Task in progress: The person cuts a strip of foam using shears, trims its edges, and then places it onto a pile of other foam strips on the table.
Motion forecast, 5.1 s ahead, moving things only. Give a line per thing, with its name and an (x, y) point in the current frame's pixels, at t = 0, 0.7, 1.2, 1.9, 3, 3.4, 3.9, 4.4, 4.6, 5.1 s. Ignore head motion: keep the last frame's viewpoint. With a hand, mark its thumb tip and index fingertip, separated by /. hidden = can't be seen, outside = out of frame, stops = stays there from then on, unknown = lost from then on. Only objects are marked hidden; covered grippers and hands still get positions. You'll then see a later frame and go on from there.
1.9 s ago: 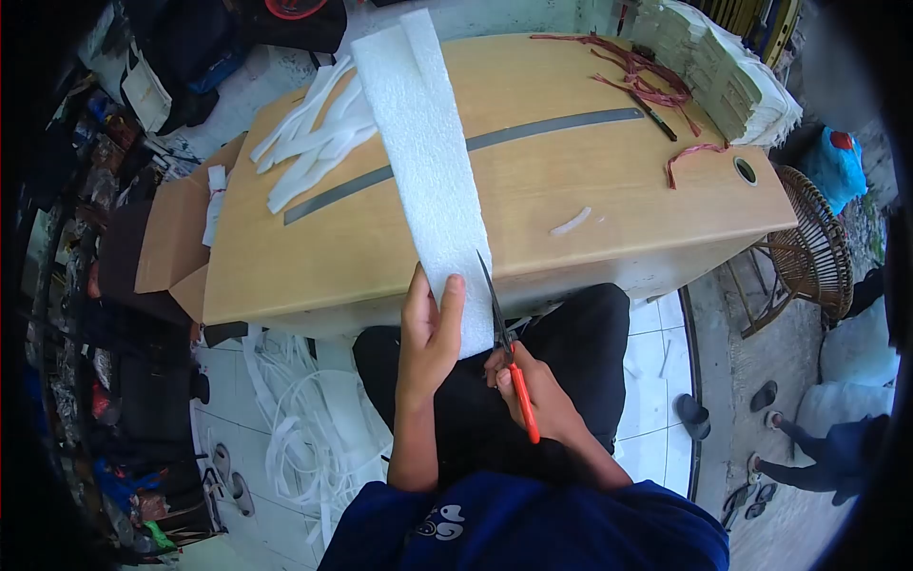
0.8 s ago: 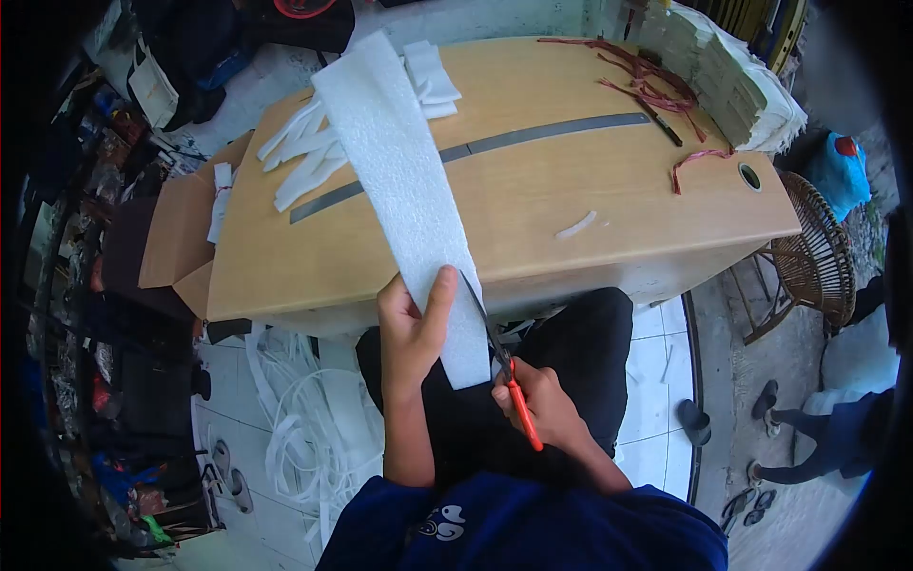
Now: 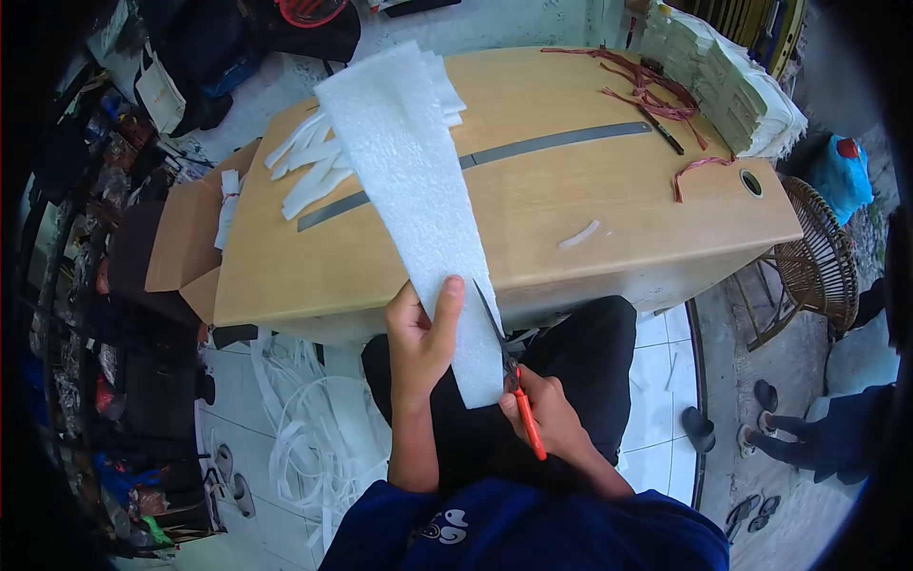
wide white foam strip: (421, 217) (421, 226) (426, 236) (431, 248) (445, 258) (455, 265) (469, 282) (476, 276) (480, 284) (484, 278)
left hand: (453, 280)/(458, 291) (448, 274)/(453, 285) (464, 289)/(461, 293) (462, 285)/(466, 291) (469, 283)/(466, 295) (483, 297)/(479, 311) (493, 296)/(488, 307) (490, 281)/(485, 295) (499, 293)/(492, 300) (497, 282)/(497, 291)

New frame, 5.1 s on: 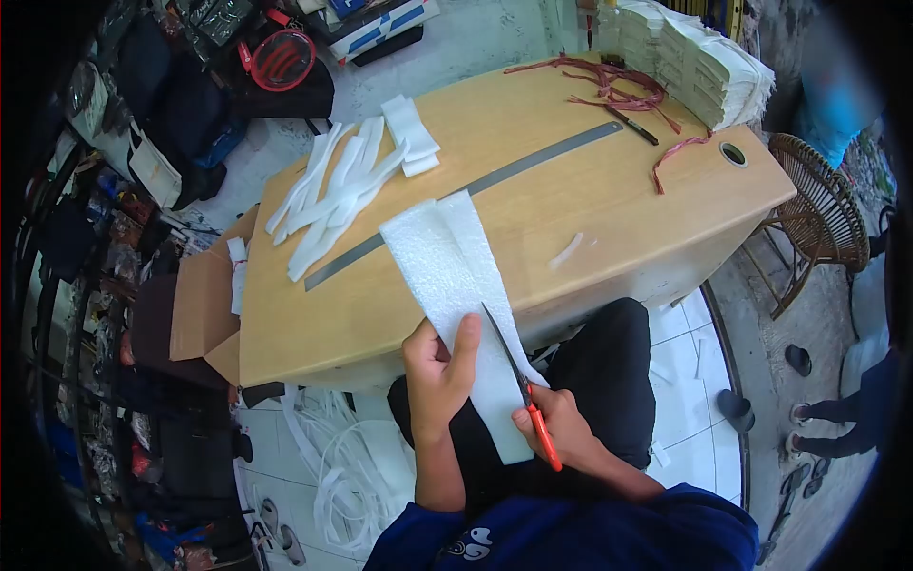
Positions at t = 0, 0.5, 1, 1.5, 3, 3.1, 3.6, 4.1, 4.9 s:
orange-handled shears: (522, 385) (526, 390) (527, 391) (528, 387) (603, 325) (589, 327) (530, 350) (543, 347) (525, 388)
wide white foam strip: (465, 314) (477, 329) (484, 340) (489, 340) (468, 313) (470, 320) (491, 342) (447, 327) (400, 260)
left hand: (476, 315)/(480, 323) (496, 330)/(491, 332) (495, 325)/(491, 335) (491, 310)/(488, 320) (439, 250)/(451, 255) (447, 255)/(458, 259) (485, 295)/(491, 293) (416, 269)/(430, 278) (455, 321)/(448, 306)
right hand: (505, 415)/(525, 415) (507, 411)/(521, 416) (508, 413)/(527, 414) (509, 410)/(530, 413) (615, 373)/(574, 362) (594, 376)/(563, 367) (510, 375)/(529, 374) (535, 371)/(533, 389) (513, 414)/(520, 405)

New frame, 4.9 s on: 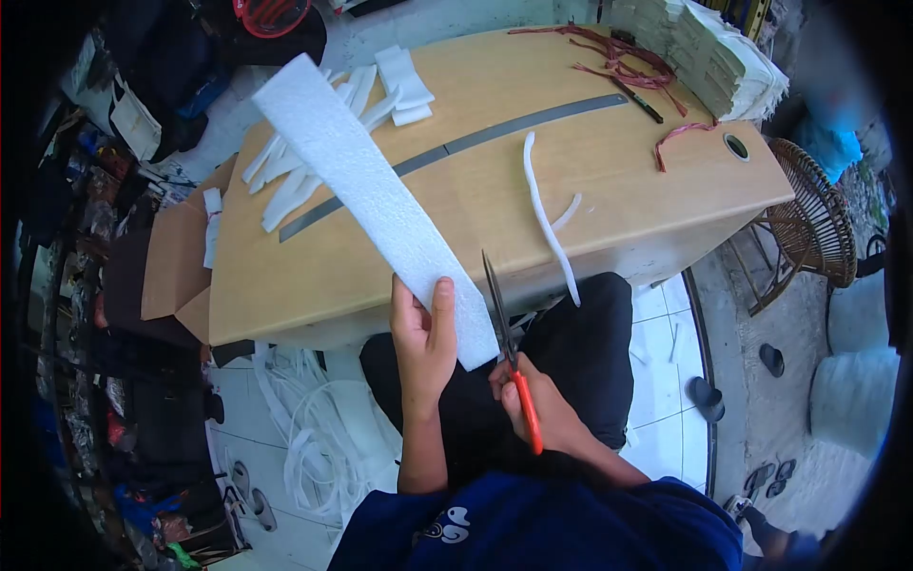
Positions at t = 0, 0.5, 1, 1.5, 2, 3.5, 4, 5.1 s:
orange-handled shears: (511, 357) (510, 356) (509, 356) (525, 341) (515, 359) (518, 360) (516, 364) (522, 352)
wide white foam strip: (385, 207) (394, 202) (391, 200) (405, 212) (402, 208) (413, 207) (412, 208) (427, 213)
left hand: (443, 279)/(435, 262) (454, 277)/(444, 262) (448, 275)/(441, 262) (458, 280)/(454, 267) (456, 276)/(450, 264) (463, 278)/(458, 272) (463, 278)/(461, 270) (476, 285)/(472, 275)
right hand: (497, 384)/(504, 375) (492, 385)/(505, 379) (496, 382)/(511, 388) (511, 366)/(515, 381) (504, 397)/(511, 386) (507, 402)/(516, 388) (500, 391)/(519, 398) (513, 369)/(520, 394)

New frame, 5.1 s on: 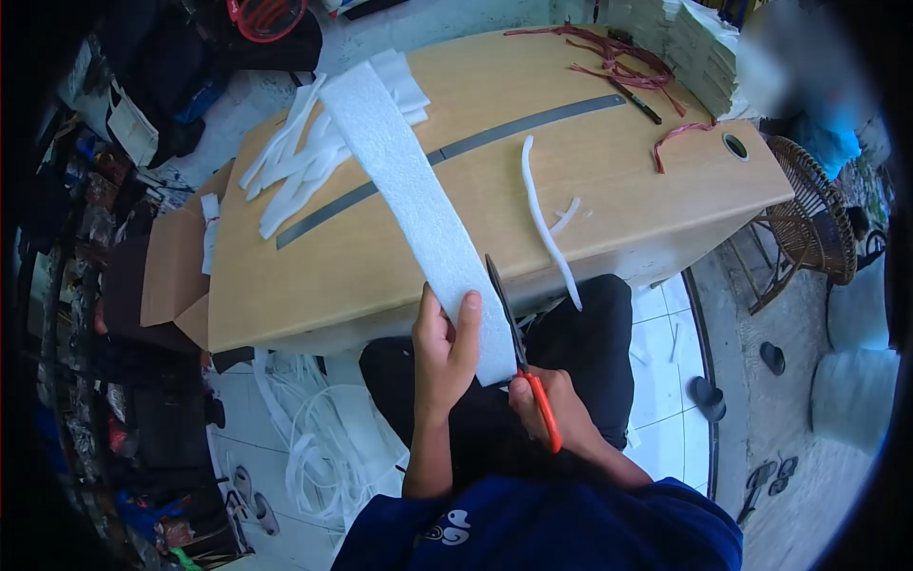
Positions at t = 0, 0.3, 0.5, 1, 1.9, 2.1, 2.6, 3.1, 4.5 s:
orange-handled shears: (521, 360) (523, 367) (520, 370) (525, 362) (526, 281) (590, 263) (569, 294) (561, 240) (535, 181)
wide white foam strip: (422, 221) (402, 222) (402, 218) (397, 219) (378, 272) (382, 272) (398, 255) (398, 256) (338, 182)
long thin foam offcut: (542, 224) (542, 224) (542, 224) (542, 224) (542, 224) (603, 208) hidden hidden hidden
left hand: (473, 294)/(469, 283) (452, 287)/(448, 276) (453, 286)/(447, 277) (453, 285)/(446, 278) (406, 332)/(399, 306) (407, 332)/(398, 305) (414, 331)/(401, 299) (335, 316)/(329, 277) (258, 254)/(245, 259)
right hand: (511, 377)/(519, 401) (511, 405)/(520, 398) (507, 414)/(518, 396) (511, 389)/(525, 399) (520, 311)/(515, 332) (585, 266)/(557, 288) (554, 320)/(563, 322) (574, 268)/(603, 239) (381, 131)/(373, 117)

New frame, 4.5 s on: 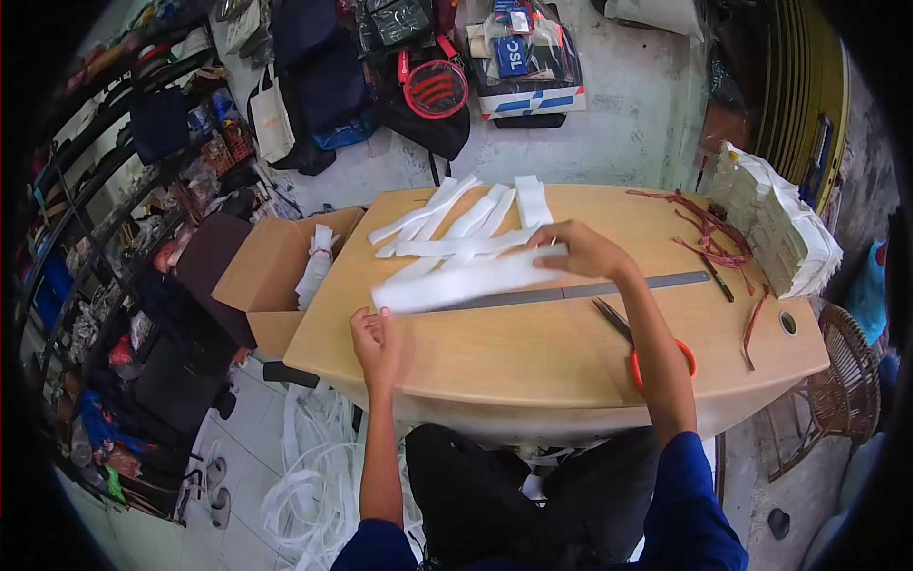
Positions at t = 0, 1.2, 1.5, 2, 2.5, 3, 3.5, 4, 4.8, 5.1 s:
orange-handled shears: (636, 340) (652, 344) (667, 312) (668, 281) stops
wide white foam strip: (468, 281) (560, 212) (560, 212) (560, 212) (560, 212) (555, 206) (572, 219) (577, 184) (527, 208) (476, 179)
bunch of white foam strips: (464, 244) (464, 244) (464, 244) (464, 244) (464, 244) (472, 243) (477, 243) (477, 234) (454, 195) (435, 204)
narrow white foam strip: hidden hidden hidden hidden (442, 250) (442, 250) (442, 250) (442, 250) (471, 252) (461, 263)
left hand: (389, 313)/(371, 309) (395, 318)/(380, 311) (398, 318)/(381, 311) (404, 318)/(379, 306) (462, 294)/(448, 259) (491, 269)/(472, 215) (486, 265)/(463, 221) (485, 246)/(458, 226) (450, 198)/(432, 173) (464, 198)/(461, 188)
right hand: (540, 265)/(535, 251) (658, 368)/(666, 337) (669, 333)/(685, 310) (614, 247)/(634, 227) (556, 207)/(572, 199) (561, 215)/(559, 198) (563, 233)/(579, 215) (566, 197)/(598, 210) (517, 198)/(527, 197) (483, 200)/(499, 196)

